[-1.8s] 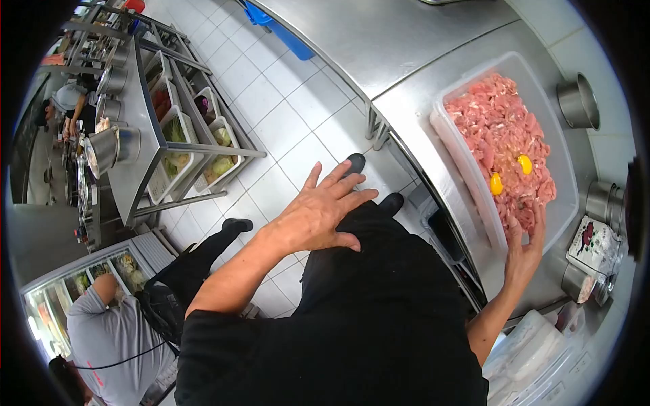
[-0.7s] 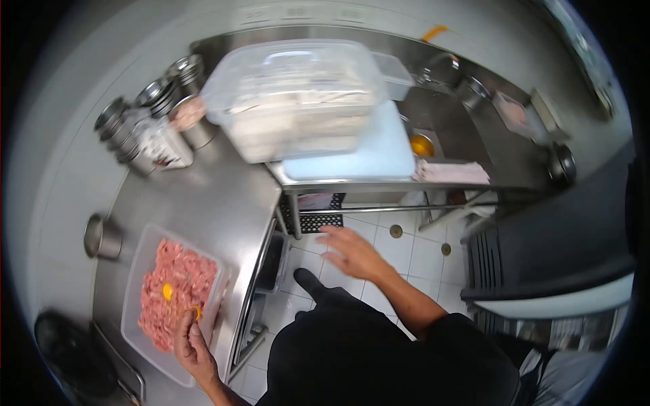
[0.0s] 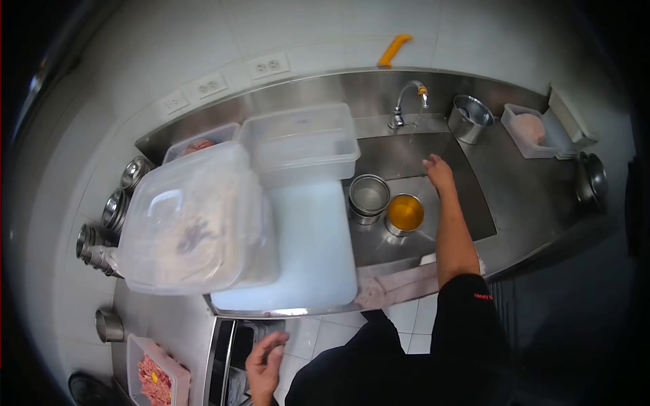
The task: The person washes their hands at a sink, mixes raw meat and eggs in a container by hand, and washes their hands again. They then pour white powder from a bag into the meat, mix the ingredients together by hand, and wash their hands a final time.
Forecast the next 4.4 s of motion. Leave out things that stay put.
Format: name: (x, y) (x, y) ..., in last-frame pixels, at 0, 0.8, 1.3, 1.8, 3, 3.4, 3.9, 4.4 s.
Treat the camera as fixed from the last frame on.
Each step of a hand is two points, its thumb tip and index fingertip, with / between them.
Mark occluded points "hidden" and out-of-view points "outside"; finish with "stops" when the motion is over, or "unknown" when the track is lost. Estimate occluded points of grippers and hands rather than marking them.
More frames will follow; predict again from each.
left hand: (283, 349)/(279, 334) (404, 146)/(407, 147) (400, 138)/(408, 139) (415, 150)/(418, 151) (292, 390)/(273, 385) outside outside outside
right hand: (424, 159)/(432, 155) (408, 149)/(403, 146) (412, 144)/(407, 135) (423, 142)/(423, 146) (410, 170)/(410, 163) (338, 210)/(337, 199) (282, 306)/(284, 291) (258, 339)/(258, 323)

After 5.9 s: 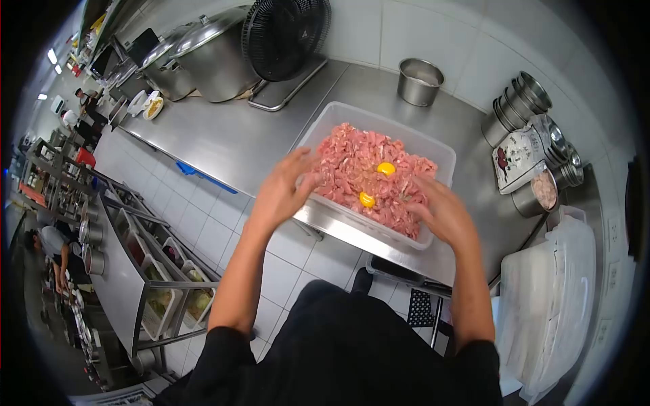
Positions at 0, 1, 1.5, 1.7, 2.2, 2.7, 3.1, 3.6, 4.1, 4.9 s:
pile of raw meat strips: (374, 178) (352, 162) (357, 174) (358, 172) (362, 169) (367, 179) (360, 176) (353, 173) (359, 178) (372, 170)
left hand: (317, 178)/(315, 155) (330, 126)/(317, 113) (329, 124)/(317, 115) (329, 122)/(317, 114) (329, 123)/(318, 115) (332, 124)/(319, 114) (332, 128)/(318, 115) (333, 128)/(318, 115) (333, 124)/(321, 115) (333, 121)/(319, 114)
right hand: (414, 209)/(418, 178) (357, 188)/(359, 155) (369, 173)/(365, 161) (328, 163)/(335, 147) (313, 174)/(319, 166) (388, 191)/(387, 167) (377, 220)/(382, 195) (358, 209)/(355, 187) (361, 176)/(355, 164) (307, 182)/(318, 185)

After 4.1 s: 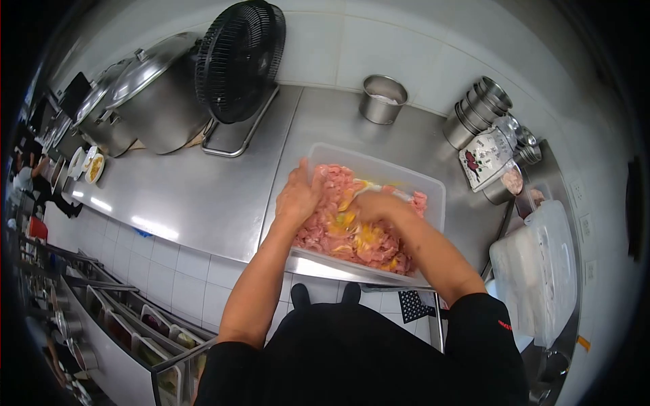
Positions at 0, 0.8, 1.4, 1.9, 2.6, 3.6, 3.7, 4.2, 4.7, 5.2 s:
clear plastic meat tub: (368, 214) (366, 210) (367, 211) (372, 201) (372, 196) (378, 198) stops
pile of raw meat strips: (360, 221) (374, 212) (365, 214) (362, 208) (369, 203) (367, 202) (372, 202) (381, 200) (383, 206) (380, 209)
left hand: (323, 170)/(300, 159) (323, 168)/(298, 158) (316, 173)/(297, 159) (309, 188)/(295, 162) (312, 180)/(299, 161) (340, 206)/(355, 170) (340, 229)/(359, 189) (379, 183)/(363, 179) (390, 170)/(388, 176) (387, 200)/(379, 192)
right hand: (355, 216)/(343, 203) (304, 236)/(315, 235) (353, 231)/(344, 212) (366, 221)/(358, 214) (361, 235)/(355, 217) (384, 210)/(382, 195) (407, 219)/(405, 204) (403, 189)/(410, 183) (393, 162)/(385, 171) (379, 222)/(378, 206)

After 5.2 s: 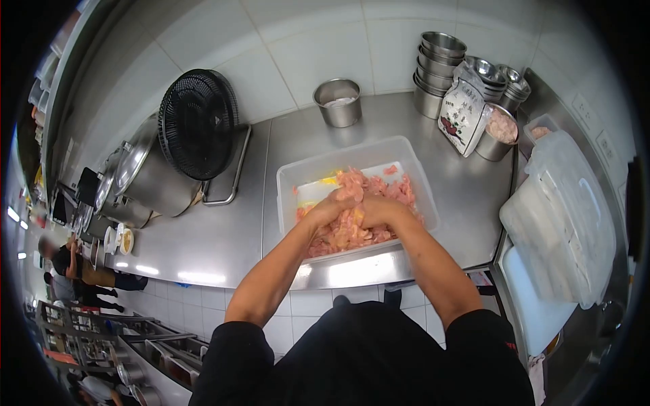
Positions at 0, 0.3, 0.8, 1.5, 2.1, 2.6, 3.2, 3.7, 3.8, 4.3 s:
clear plastic meat tub: (355, 199) (355, 199) (355, 199) (355, 199) (351, 201) (345, 211) (353, 213) stops
pile of raw meat strips: (355, 211) (361, 209) (355, 209) (350, 212) (352, 210) (359, 215) (368, 201) (365, 203) (367, 202) (356, 202)
left hand: (354, 202)/(351, 196) (364, 187)/(372, 170) (332, 241)/(328, 219) (344, 193)/(337, 188) (324, 195)/(318, 185) (317, 270)/(315, 245) (361, 230)/(350, 218) (383, 226)/(377, 223) (381, 215)/(377, 213) (305, 210)/(306, 203)
right hand: (360, 224)/(358, 209) (378, 203)/(376, 192) (383, 229)/(378, 212) (359, 196)/(354, 177) (346, 232)/(334, 218) (387, 213)/(391, 196) (384, 184)/(390, 187) (373, 188)/(382, 192) (374, 178)/(380, 184) (356, 198)/(359, 175)

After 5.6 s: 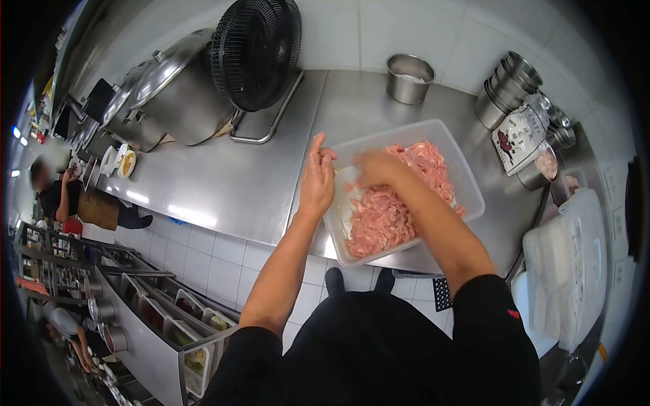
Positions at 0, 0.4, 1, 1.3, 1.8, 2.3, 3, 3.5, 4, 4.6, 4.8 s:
pile of raw meat strips: (398, 199) (403, 189) (397, 191) (401, 192) (405, 194) (384, 194) (373, 206) (394, 195) (394, 196) (384, 195) (386, 197)
left hand: (327, 158)/(319, 135) (328, 162)/(325, 134) (332, 165)/(338, 140) (335, 167)/(341, 144) (342, 167)/(347, 147) (359, 175)/(350, 150) (351, 162)/(343, 142) (351, 161)/(342, 142) (355, 162)/(345, 144) (352, 196)/(345, 165) (338, 243)/(344, 205)
right hand: (357, 187)/(358, 178) (375, 244)/(376, 241) (421, 211)/(413, 199) (445, 201)/(444, 196) (458, 207)/(460, 203) (405, 180)/(403, 170) (356, 168)/(360, 166) (422, 197)/(414, 174) (431, 204)/(415, 188) (430, 227)/(430, 206) (430, 231)/(437, 212)

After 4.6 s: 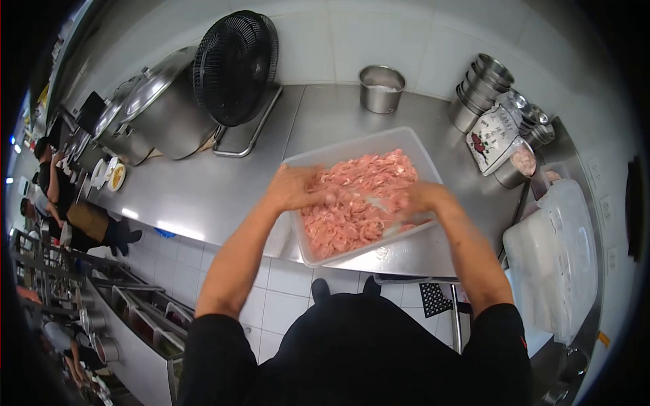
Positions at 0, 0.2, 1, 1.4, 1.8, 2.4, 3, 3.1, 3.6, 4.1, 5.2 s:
pile of raw meat strips: (355, 201) (358, 202) (372, 200) (372, 198) (379, 204) (380, 202) (385, 202) (388, 202) (392, 203) (391, 203) (386, 205)
left hand: (323, 202)/(317, 173) (313, 248)/(318, 212) (357, 247)/(346, 231) (347, 195)/(327, 174) (360, 194)/(356, 182) (348, 197)/(345, 192) (379, 204)/(368, 201) (377, 204)/(367, 203) (386, 193)/(388, 192) (383, 202)/(382, 193) (387, 185)/(375, 187)
right hand: (402, 229)/(402, 209) (403, 233)/(411, 215) (407, 223)/(401, 214) (406, 211)/(403, 179) (403, 217)/(393, 191) (397, 213)/(391, 192) (400, 214)/(391, 199) (401, 208)/(394, 188) (398, 201)/(397, 189) (396, 209)/(396, 192) (406, 214)/(399, 201)

